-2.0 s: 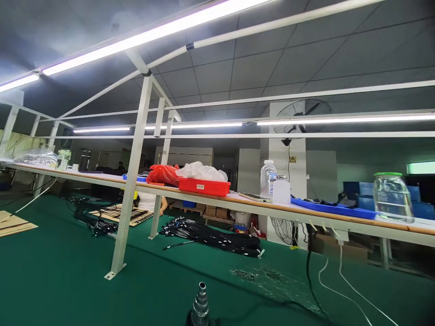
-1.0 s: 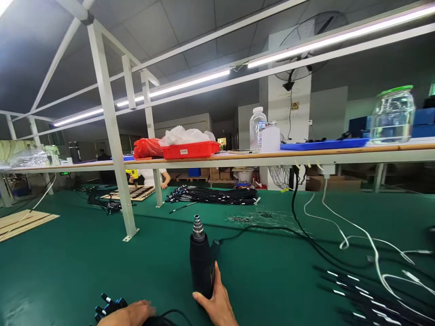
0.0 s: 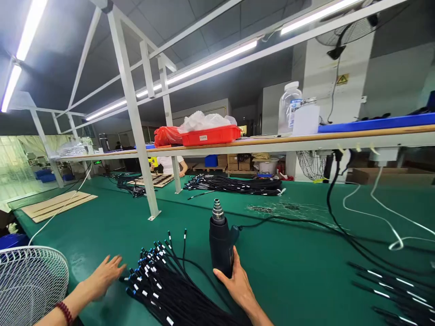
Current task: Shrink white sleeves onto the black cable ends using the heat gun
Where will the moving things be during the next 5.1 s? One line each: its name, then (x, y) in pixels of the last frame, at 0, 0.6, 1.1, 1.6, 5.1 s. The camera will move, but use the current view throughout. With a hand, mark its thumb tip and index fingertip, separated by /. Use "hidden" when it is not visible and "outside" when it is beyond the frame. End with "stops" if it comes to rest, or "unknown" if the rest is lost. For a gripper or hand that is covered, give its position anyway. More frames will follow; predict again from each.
bundle of black cables with white sleeves: (175, 295) (175, 294) (169, 288) (167, 284) outside
left hand: (117, 284)/(135, 268) (182, 323)/(194, 302) (166, 257)/(169, 250) (177, 264)/(177, 262) (157, 288)/(159, 289)

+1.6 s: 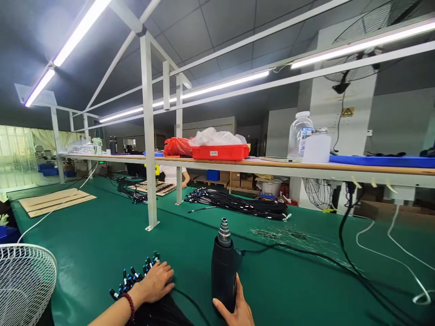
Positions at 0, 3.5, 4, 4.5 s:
bundle of black cables with white sleeves: (158, 308) outside outside outside
left hand: (172, 284)/(172, 283) (148, 312)/(150, 314) outside outside

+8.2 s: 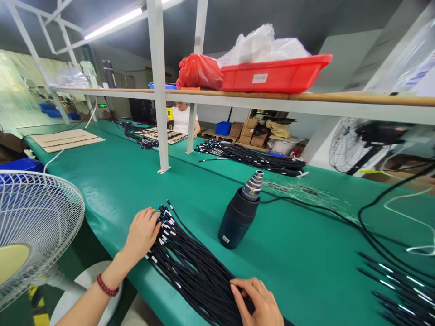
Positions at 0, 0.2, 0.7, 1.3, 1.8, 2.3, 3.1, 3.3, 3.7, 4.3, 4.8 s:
bundle of black cables with white sleeves: (197, 272) (204, 277) (205, 279) (206, 279) (203, 277) stops
left hand: (162, 223)/(165, 217) (184, 261)/(186, 261) (169, 279)/(181, 273) (187, 281)/(189, 276) (172, 267)/(180, 260) (176, 268)/(182, 266) (184, 264)/(182, 273) (184, 265)/(181, 272) (176, 267)/(179, 267) (157, 248)/(163, 244) (152, 234)/(158, 237)
right hand: (232, 287)/(230, 284) (233, 286)/(230, 285) (223, 299)/(228, 284) (231, 286)/(232, 287) (232, 286)/(232, 288) (231, 286)/(232, 288) (231, 287)/(232, 289) (231, 287)/(232, 289) (230, 287)/(231, 289) (233, 289)/(232, 289) (234, 289)/(232, 289)

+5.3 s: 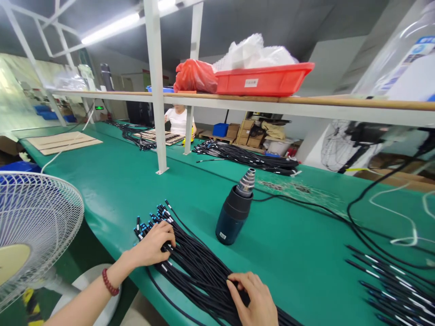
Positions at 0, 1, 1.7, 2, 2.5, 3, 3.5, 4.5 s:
left hand: (164, 250)/(173, 249) (158, 255)/(168, 246) (172, 270)/(174, 244) (158, 255)/(170, 239) (158, 275)/(171, 256) (167, 272)/(172, 256) (148, 246)/(157, 237) (152, 255)/(160, 227)

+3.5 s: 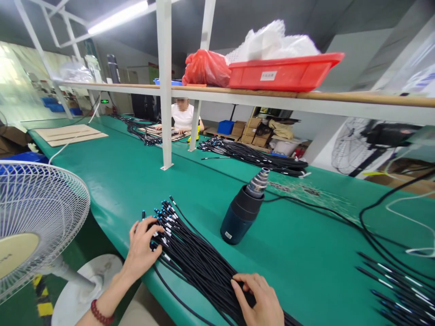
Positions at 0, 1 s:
left hand: (152, 241)/(162, 233) (156, 250)/(164, 223)

